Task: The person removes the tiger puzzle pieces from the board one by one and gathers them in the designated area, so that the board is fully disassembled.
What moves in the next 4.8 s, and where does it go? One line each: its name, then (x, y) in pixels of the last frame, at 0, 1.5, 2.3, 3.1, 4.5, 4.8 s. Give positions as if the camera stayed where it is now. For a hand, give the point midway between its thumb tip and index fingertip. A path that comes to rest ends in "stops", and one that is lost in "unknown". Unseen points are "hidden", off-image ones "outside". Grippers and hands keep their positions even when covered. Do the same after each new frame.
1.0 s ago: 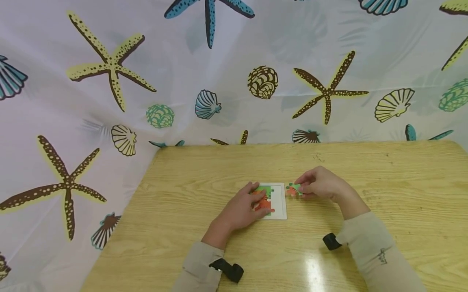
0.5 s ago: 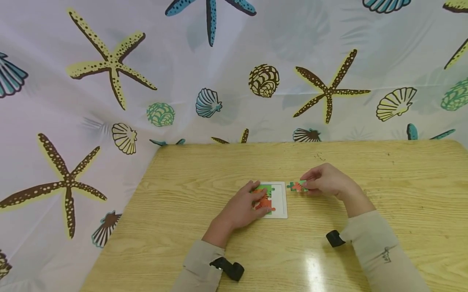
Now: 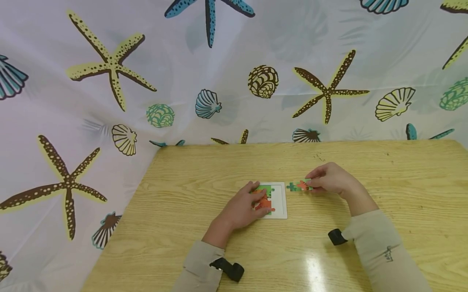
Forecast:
orange and green puzzle piece: (305, 186) (322, 182) (327, 183) stops
right hand: (287, 179) (302, 175) (307, 177) (310, 178) (295, 172) (289, 176)

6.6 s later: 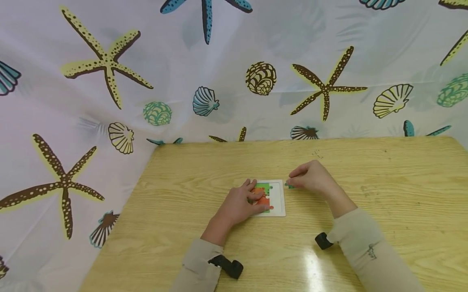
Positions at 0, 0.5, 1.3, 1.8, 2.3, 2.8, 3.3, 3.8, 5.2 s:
green puzzle piece with orange tab: (264, 187) (264, 187) (264, 187) (263, 186) (263, 184) (273, 182) (277, 186) (283, 188) (294, 195)
right hand: (271, 176) (260, 176) (255, 178) (253, 180) (254, 177) (263, 177) (266, 179) (272, 182) (281, 188)

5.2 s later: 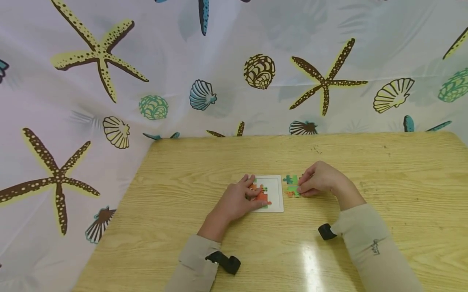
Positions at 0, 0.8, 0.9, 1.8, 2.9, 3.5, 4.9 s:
right hand: (279, 184) (281, 185) (281, 185) (278, 181) (264, 178) (255, 181) (248, 182)

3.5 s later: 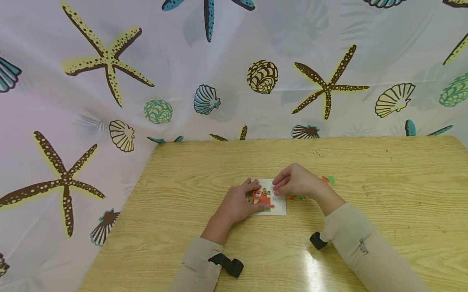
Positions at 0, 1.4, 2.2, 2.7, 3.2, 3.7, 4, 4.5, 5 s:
orange tiger face puzzle piece: (264, 196) (264, 195) (268, 196) (269, 196) (272, 193) (276, 194) (280, 194) (288, 191) (297, 189)
right hand: (258, 184) (251, 184) (257, 186) (258, 185) (261, 185) (264, 185) (267, 186) (275, 184) (282, 182)

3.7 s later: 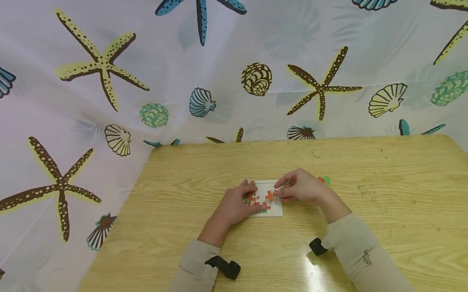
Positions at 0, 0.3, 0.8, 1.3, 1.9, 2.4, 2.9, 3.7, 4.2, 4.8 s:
orange tiger face puzzle piece: (272, 195) (276, 195) (284, 192) (293, 190) (302, 189) (307, 189) (308, 190) stops
right hand: (260, 186) (263, 187) (271, 185) (278, 183) (286, 183) (292, 183) (292, 185) stops

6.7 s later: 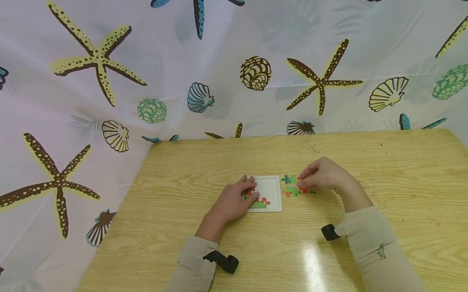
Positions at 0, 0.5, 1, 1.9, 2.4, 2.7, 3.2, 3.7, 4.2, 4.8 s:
right hand: (279, 179) (276, 180) (270, 183) (256, 193) (253, 195) stops

